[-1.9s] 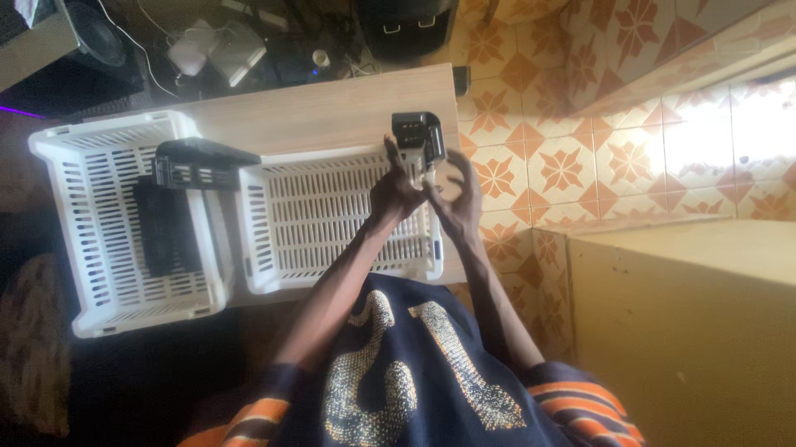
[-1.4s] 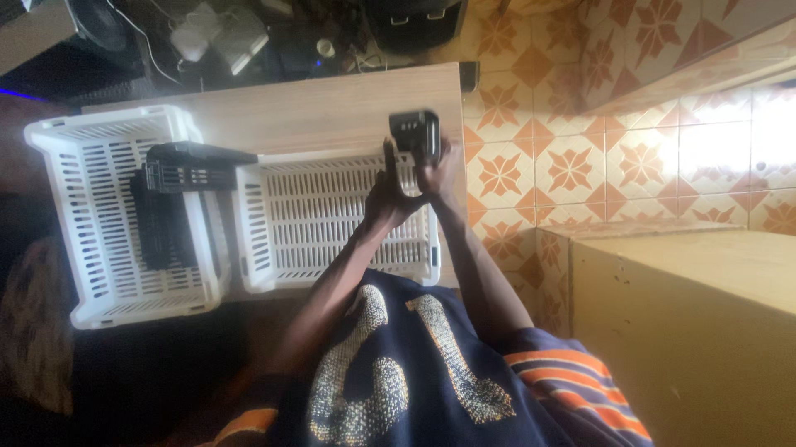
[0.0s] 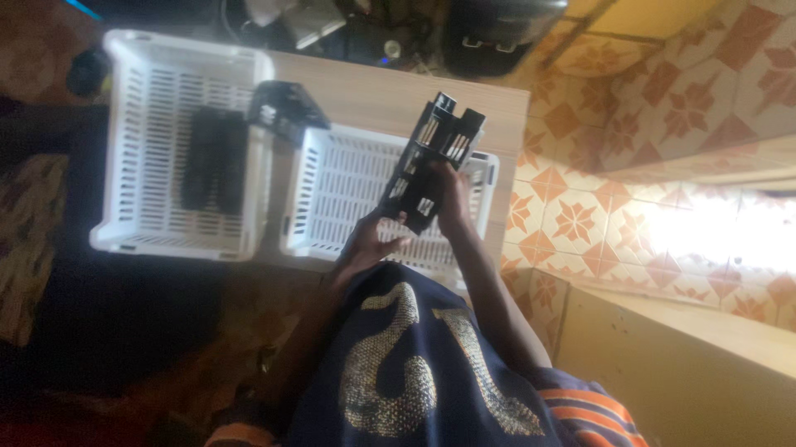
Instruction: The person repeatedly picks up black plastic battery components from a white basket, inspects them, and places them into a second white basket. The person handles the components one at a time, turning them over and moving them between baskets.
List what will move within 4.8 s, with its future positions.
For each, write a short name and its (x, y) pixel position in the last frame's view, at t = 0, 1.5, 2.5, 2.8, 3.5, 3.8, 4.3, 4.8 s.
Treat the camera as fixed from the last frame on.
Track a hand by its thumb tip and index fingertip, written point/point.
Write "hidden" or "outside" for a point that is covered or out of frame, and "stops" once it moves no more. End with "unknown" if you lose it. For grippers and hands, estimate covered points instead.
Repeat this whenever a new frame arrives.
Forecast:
long black slotted plastic piece: (430, 164) (133, 151) stops
long black slotted plastic piece: (286, 112) (286, 112) (279, 119) (282, 100) (289, 124) (282, 130) (294, 140) (277, 162)
left hand: (409, 240)/(405, 214) (145, 180)/(134, 168) (270, 113)/(264, 103) (271, 102)/(265, 92) (271, 123)/(267, 111) (263, 118)/(252, 108) (276, 132)/(271, 118) (202, 126)/(249, 120)
right hand: (439, 165)/(427, 166) (269, 196)/(286, 177) (271, 171)/(304, 119) (265, 169)/(304, 117) (273, 167)/(280, 121) (269, 166)/(290, 123) (273, 165)/(293, 133) (291, 171)/(307, 131)

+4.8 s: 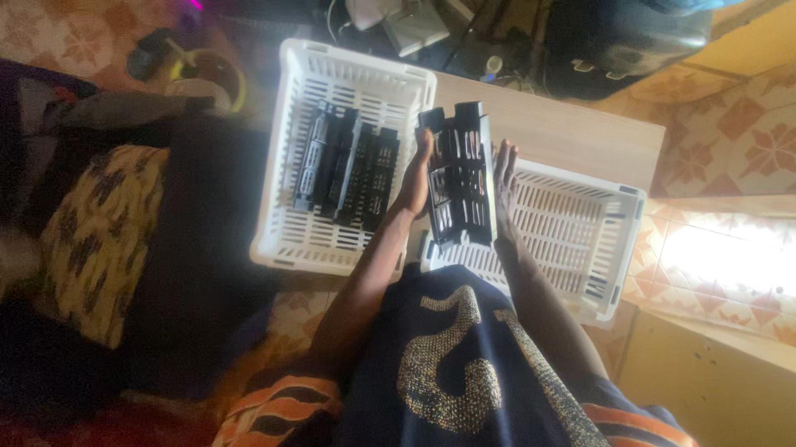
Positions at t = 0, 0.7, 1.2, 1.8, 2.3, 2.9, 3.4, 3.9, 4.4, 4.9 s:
long black slotted plastic piece: (458, 174) (320, 163) stops
short black plastic piece: hidden hidden hidden hidden (670, 310) (708, 291) (692, 282) (604, 262) (381, 189) (397, 191)
white slotted plastic basket: (537, 236) (537, 236) (537, 236) (537, 236) (528, 220) (535, 219) (549, 231) stops
left hand: (422, 137)/(438, 130) (322, 145)/(302, 148) (465, 206)/(463, 203) (618, 318)/(615, 308) (648, 318)/(647, 263) (647, 317)/(642, 259) (650, 268)/(654, 265) (588, 257)/(589, 244) (371, 200)/(365, 184) (439, 205)/(444, 195)
right hand: (463, 183)/(491, 144) (447, 207)/(481, 172) (506, 252)/(511, 240) (687, 317)/(687, 309) (648, 311)/(661, 284) (684, 297)/(683, 282) (709, 297)/(671, 284) (603, 281)/(588, 265) (510, 270)/(505, 264) (549, 259)/(544, 253)

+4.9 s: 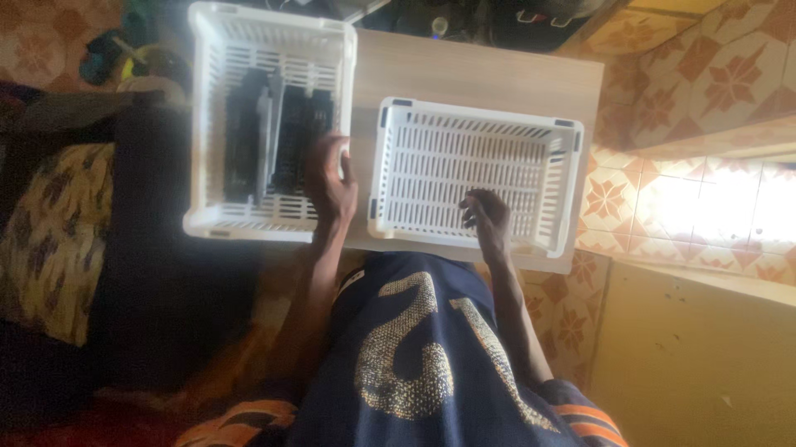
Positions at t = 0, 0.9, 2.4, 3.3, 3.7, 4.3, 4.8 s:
short black plastic piece: hidden (555, 143) (504, 146) (269, 141) (288, 153) stops
short black plastic piece: (368, 202) (368, 202) (368, 202) (368, 202) (368, 202) (374, 221) (354, 255)
white slotted plastic basket: (475, 178) (457, 175) (473, 169) stops
left hand: (345, 151)/(347, 139) (594, 154)/(564, 101) (523, 145)/(517, 139) (237, 164)/(226, 154) (352, 254)/(331, 226) (358, 224)/(352, 211) (315, 262)/(338, 249)
right hand: (470, 198)/(467, 193) (593, 151)/(609, 117) (576, 148)/(548, 150) (364, 197)/(374, 181) (347, 195)/(364, 183) (357, 204)/(371, 195) (362, 202)/(376, 192)

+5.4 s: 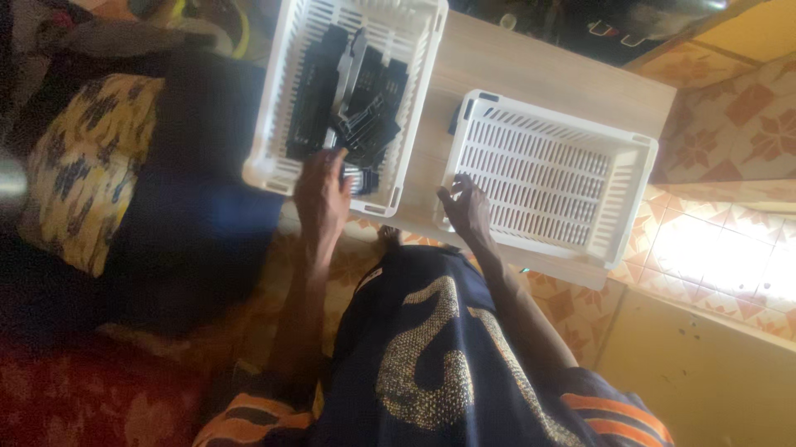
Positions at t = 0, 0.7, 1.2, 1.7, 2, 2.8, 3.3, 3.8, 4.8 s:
short black plastic piece: (454, 120) (468, 127) (466, 98) (458, 122) (413, 107) (306, 30) stops
left hand: (351, 175)/(341, 155) (474, 140)/(467, 99) (468, 104)/(463, 87) (422, 133)/(449, 111) (407, 119)/(390, 101) (344, 123)/(339, 103) (495, 269)/(498, 262) (565, 308)/(564, 301) (379, 141)/(371, 114)
right hand: (440, 189)/(454, 180) (458, 201)/(468, 191) (469, 199)/(476, 192) (449, 192)/(458, 184) (438, 187)/(451, 174) (478, 203)/(477, 197) (511, 248)/(510, 237) (562, 298)/(558, 290) (494, 244)/(493, 237)

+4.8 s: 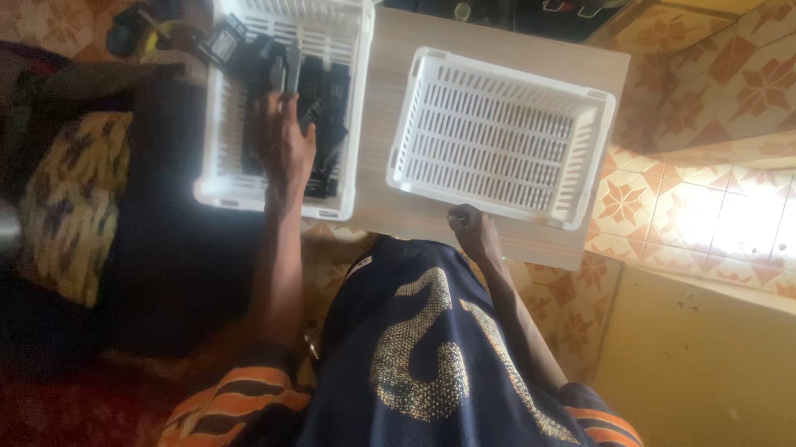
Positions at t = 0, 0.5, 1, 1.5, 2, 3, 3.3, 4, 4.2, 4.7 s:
short black plastic piece: (318, 128) (308, 122) (441, 174) (607, 151) (638, 112) (598, 109) (595, 109) (603, 110) (602, 110) (594, 112)
white slotted plastic basket: (500, 139) (500, 139) (500, 139) (500, 139) (477, 141) (484, 147) (484, 150) stops
left hand: (312, 128)/(297, 102) (317, 117)/(303, 108) (444, 151)/(434, 142) (587, 125)/(583, 99) (590, 87)/(597, 66) (594, 90)/(599, 77) (593, 90)/(596, 79) (592, 92)/(596, 79) (592, 94)/(595, 81) (583, 96)/(581, 85)
right hand: (452, 218)/(452, 212) (433, 192)/(429, 188) (446, 196)/(444, 164) (604, 159)/(638, 142) (653, 118)/(689, 96) (616, 117)/(627, 86) (613, 119)/(624, 88) (620, 117)/(634, 87) (621, 116)/(632, 87) (613, 123)/(621, 93)

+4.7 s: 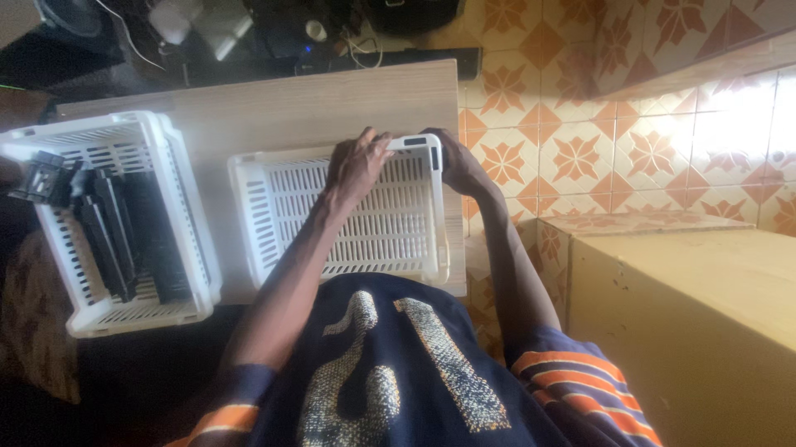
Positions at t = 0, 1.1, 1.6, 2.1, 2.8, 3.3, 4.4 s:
short black plastic piece: (46, 180) (46, 180) (46, 182) (91, 178) (202, 226) (180, 159) (242, 173)
left hand: (388, 149)/(386, 137) (204, 258)/(206, 254) (39, 204)/(18, 187) (58, 208)/(56, 202) (195, 259)/(154, 204) (198, 184)/(154, 156) (230, 182)/(223, 162)
right hand: (427, 166)/(425, 135) (261, 248)/(252, 240) (224, 269)/(216, 261) (201, 256)/(203, 247) (167, 257)/(178, 211) (213, 226)/(235, 191) (224, 246)/(234, 211)

